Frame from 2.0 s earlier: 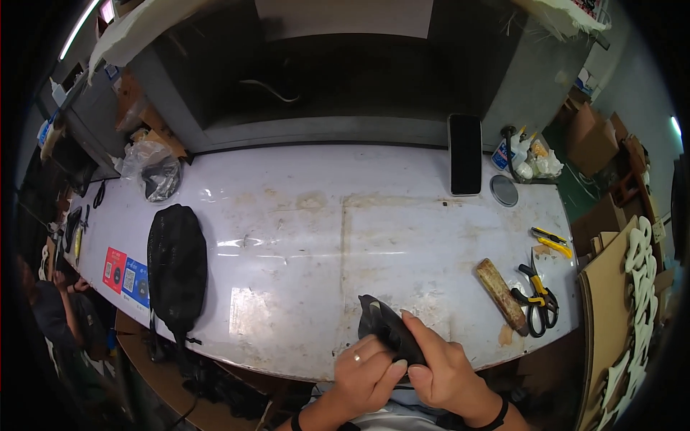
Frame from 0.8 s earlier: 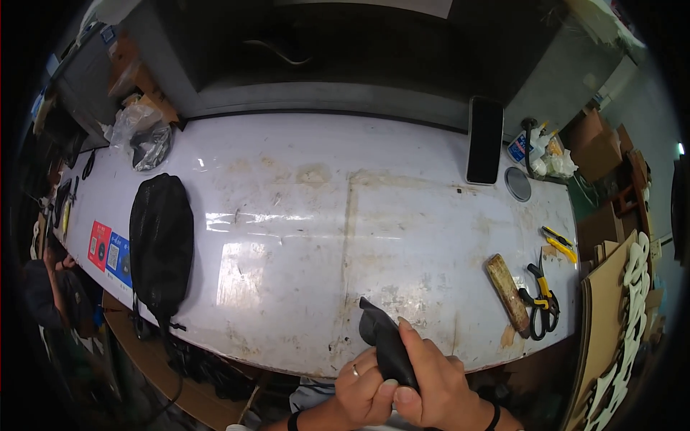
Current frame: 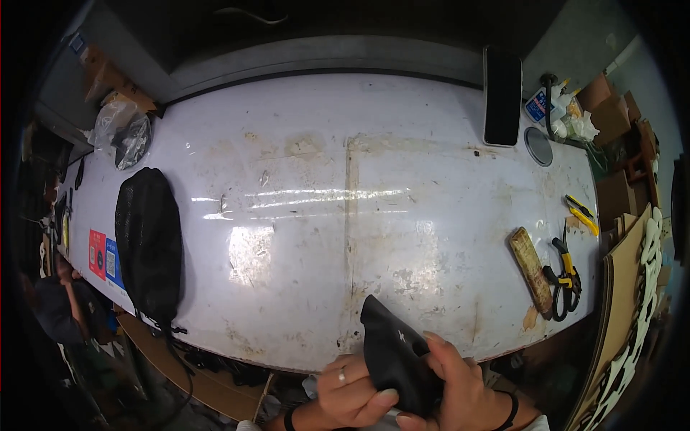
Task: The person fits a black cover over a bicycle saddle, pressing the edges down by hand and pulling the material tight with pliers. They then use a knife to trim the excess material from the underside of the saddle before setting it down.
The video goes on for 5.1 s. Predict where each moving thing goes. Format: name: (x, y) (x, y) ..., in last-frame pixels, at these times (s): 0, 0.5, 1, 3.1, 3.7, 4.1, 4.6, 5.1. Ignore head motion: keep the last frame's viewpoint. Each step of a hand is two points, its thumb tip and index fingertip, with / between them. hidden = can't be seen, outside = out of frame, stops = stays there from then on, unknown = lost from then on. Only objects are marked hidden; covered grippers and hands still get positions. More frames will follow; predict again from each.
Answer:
black covered bicycle saddle: (399, 359) (397, 363) (392, 367) (485, 358) (502, 344) (482, 342) (444, 323) (435, 338)
left hand: (395, 383)/(387, 386) (351, 370)/(383, 375) (379, 386)/(396, 387) (428, 417)/(431, 400) (458, 430)/(444, 409) (436, 429)/(442, 403) (414, 405)/(416, 395) outside/(407, 398)
right hand: (389, 419)/(427, 332) (387, 400)/(393, 328) (384, 409)/(399, 322) (433, 429)/(495, 362) (436, 422)/(506, 343) (425, 430)/(514, 337) (409, 407)/(479, 341) (390, 410)/(441, 348)

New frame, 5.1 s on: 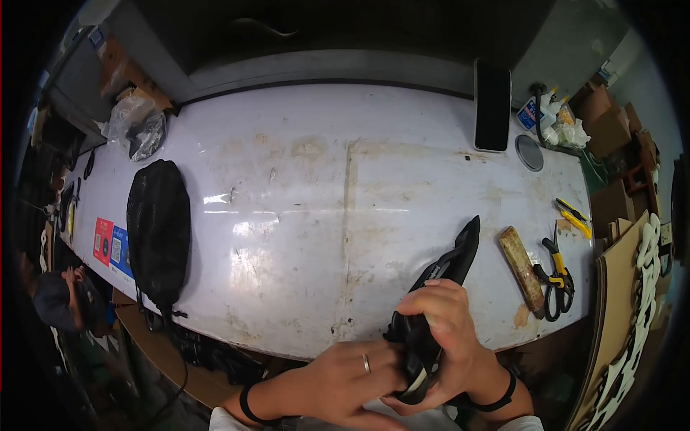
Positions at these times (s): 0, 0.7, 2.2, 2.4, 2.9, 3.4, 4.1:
black covered bicycle saddle: (424, 321) (419, 309) (442, 288) (446, 288) (453, 288) (465, 285) (490, 287)
left hand: (405, 419)/(397, 384) (402, 388)/(392, 377) (392, 385)/(361, 370) (395, 371)/(364, 359) (385, 378)/(380, 357) (427, 344)/(405, 353) (438, 346)/(429, 345)
right hand: (380, 396)/(424, 317) (387, 394)/(405, 312) (387, 374)/(419, 315) (390, 376)/(426, 317) (381, 368)/(420, 317) (384, 369)/(423, 310) (427, 358)/(473, 307)

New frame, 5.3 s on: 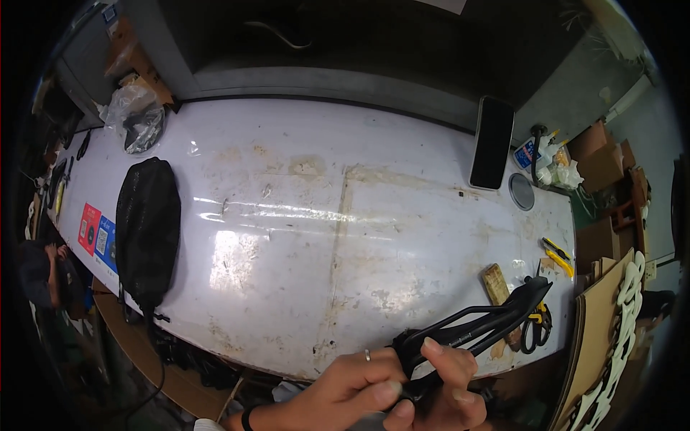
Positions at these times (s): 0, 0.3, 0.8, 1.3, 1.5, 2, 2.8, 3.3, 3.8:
black covered bicycle saddle: (464, 336) (462, 337) (466, 342) (447, 323) (407, 309) (328, 284) stops
left hand: (408, 376)/(395, 388) (410, 386)/(388, 392) (417, 385)/(388, 399) (395, 324)/(397, 287) (382, 308)/(390, 293) (350, 315)/(362, 302) (329, 317)/(322, 273) (317, 336)/(310, 331) (333, 338)/(314, 354)
right hand: (398, 399)/(464, 377) (381, 408)/(458, 396) (406, 405)/(460, 407) (401, 394)/(440, 380) (481, 381)/(510, 333) (468, 335)/(467, 329) (458, 334)/(458, 328) (480, 332)/(488, 314) (464, 321)/(469, 310)

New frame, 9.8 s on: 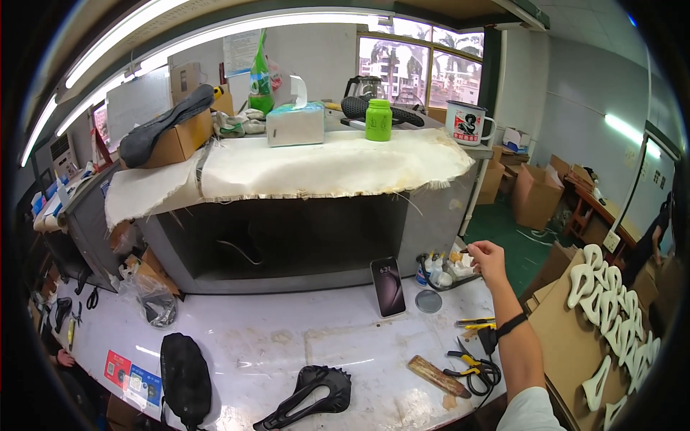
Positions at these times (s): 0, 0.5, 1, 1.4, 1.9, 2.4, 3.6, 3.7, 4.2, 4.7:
black covered bicycle saddle: (310, 395) (310, 395) (310, 395) (310, 395) (320, 397) (362, 413) (373, 406) stops
knife with tan tape-wrapped handle: (438, 376) (438, 376) (438, 376) (438, 376) (431, 374) (469, 384) outside outside outside outside
small dark brown stick-like piece: (465, 251) (462, 384) hidden hidden hidden hidden hidden hidden hidden hidden
left hand: (272, 430)/outside outside outside/(269, 430) (276, 430)/(263, 419) (315, 423)/(305, 390) outside (384, 429)/(383, 425) stops
right hand: (470, 252)/(471, 252) (480, 377)/(470, 369) outside (415, 412)/(417, 411) (433, 400)/(445, 381) (463, 400)/(465, 376) outside outside outside outside

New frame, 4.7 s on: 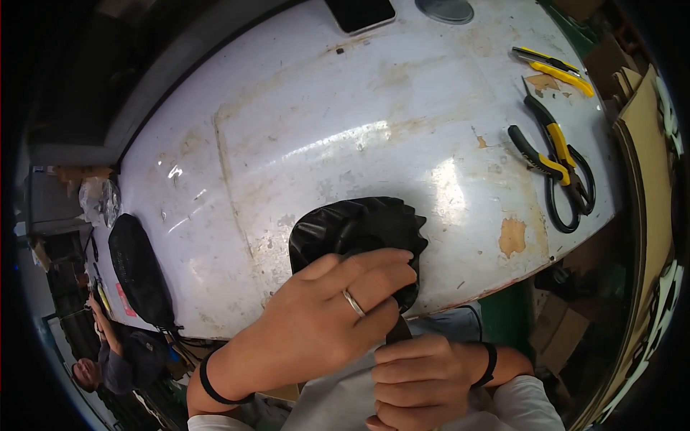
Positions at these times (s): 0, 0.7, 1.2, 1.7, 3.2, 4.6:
black covered bicycle saddle: (354, 253) (354, 257) (349, 255) (352, 253) (325, 258) (333, 268)
knife with tan tape-wrapped handle: (415, 385) (434, 365) (469, 375) (459, 375) (451, 401) (431, 358)
left hand: (376, 315)/(380, 309) (376, 319)/(375, 326) (371, 317)/(371, 321) (381, 320)/(369, 316) (362, 315)/(344, 312) (351, 326)/(349, 325)
right hand: (371, 417)/(387, 404) (409, 415)/(418, 398) (443, 422)/(446, 403) (417, 410)/(423, 390) (401, 407)/(414, 384) (422, 411)/(425, 390)

